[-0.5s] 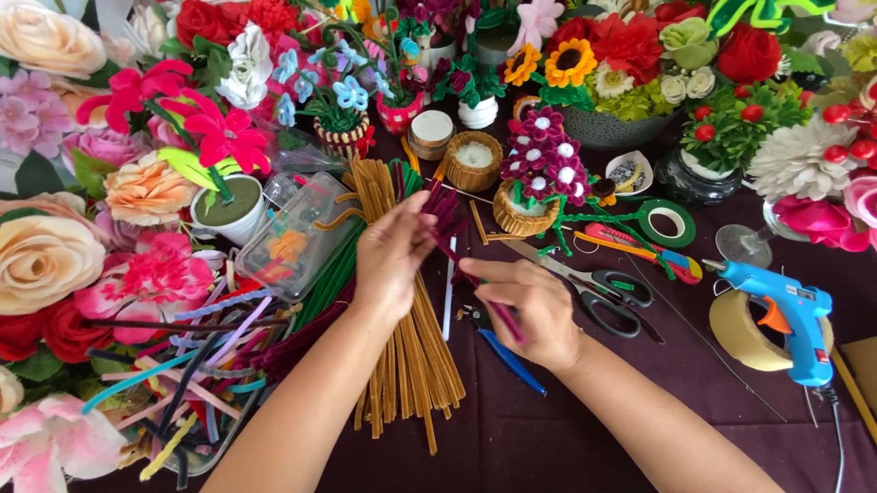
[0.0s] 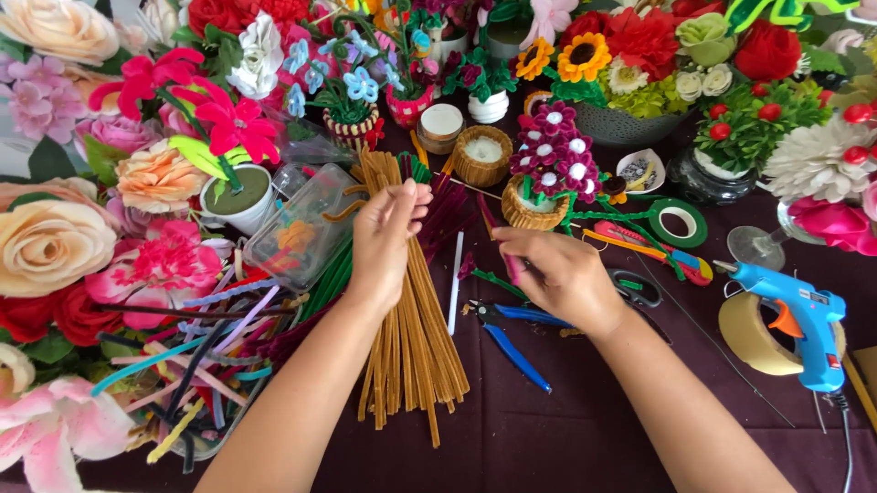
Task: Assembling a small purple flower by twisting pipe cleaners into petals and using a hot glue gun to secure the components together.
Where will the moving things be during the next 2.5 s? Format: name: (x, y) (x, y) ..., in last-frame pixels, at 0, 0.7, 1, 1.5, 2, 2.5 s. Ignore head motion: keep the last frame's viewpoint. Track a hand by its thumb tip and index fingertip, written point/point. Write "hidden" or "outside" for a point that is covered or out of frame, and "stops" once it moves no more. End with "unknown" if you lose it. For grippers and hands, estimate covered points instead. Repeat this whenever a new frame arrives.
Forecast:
purple pipe cleaner: (499, 244) (470, 238) (458, 236) stops
purple pipe cleaner: hidden hidden hidden hidden (447, 84) (496, 207)
left hand: (410, 186)/(427, 190) (434, 362)/(392, 305) (441, 372)/(385, 307) (444, 370)/(390, 304) (444, 368)/(394, 304) (456, 212)/(485, 197)
right hand: (504, 247)/(502, 248) (423, 271)/(404, 259) (384, 265)/(375, 270) (387, 242)/(358, 238) (441, 97)/(444, 105) (529, 207)/(522, 216)

